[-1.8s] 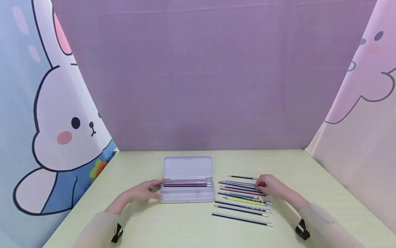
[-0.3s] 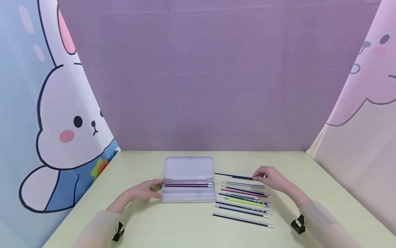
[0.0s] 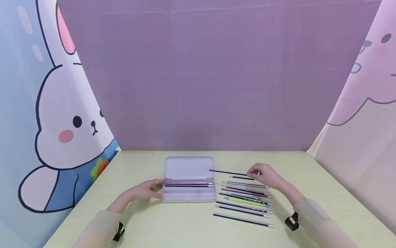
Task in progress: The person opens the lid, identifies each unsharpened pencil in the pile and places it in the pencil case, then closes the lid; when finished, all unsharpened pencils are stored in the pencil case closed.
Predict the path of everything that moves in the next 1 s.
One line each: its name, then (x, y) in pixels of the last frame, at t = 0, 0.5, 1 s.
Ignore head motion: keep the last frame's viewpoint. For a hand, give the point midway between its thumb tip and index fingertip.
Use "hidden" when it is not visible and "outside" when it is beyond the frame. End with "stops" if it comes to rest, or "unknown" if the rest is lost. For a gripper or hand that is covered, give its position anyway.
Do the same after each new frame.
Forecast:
dark blue striped pencil: (233, 173) (224, 171) (213, 172)
right hand: (247, 175) (237, 173) (226, 172)

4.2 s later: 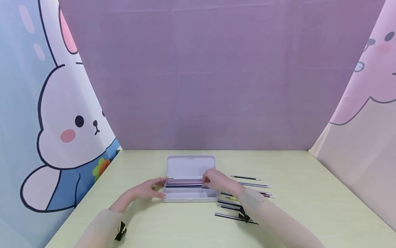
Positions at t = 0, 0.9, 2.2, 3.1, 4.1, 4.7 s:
right hand: (202, 186) (205, 183) (229, 181) (248, 187) (253, 195) (256, 197)

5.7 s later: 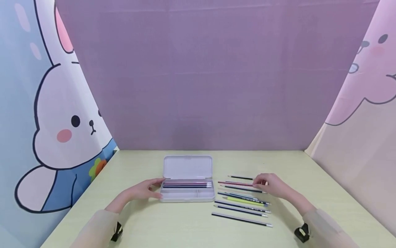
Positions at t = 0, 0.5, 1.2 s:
red striped pencil: (242, 184) (238, 177) (226, 175)
right hand: (253, 187) (248, 179) (238, 178)

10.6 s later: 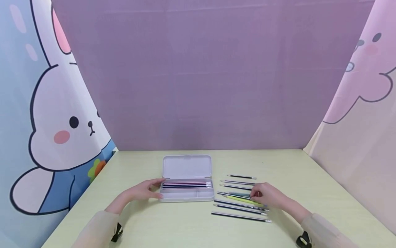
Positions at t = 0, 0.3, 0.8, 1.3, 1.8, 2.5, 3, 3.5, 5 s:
dark blue striped pencil: (243, 197) (244, 197) (244, 197) (243, 190) (236, 183) (224, 178) (215, 175) (205, 175) (186, 186)
right hand: (250, 200) (251, 200) (252, 199) (252, 193) (245, 185) (233, 180) (224, 177) (213, 176) (194, 187)

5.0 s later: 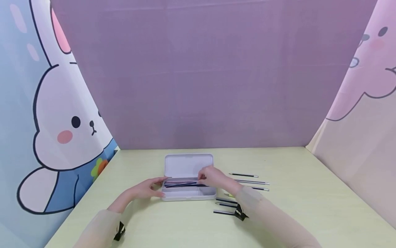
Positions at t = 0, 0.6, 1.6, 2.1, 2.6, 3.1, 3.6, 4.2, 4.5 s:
right hand: (197, 184) (196, 184) (203, 182) (217, 182) (230, 189) (243, 197) (248, 204) stops

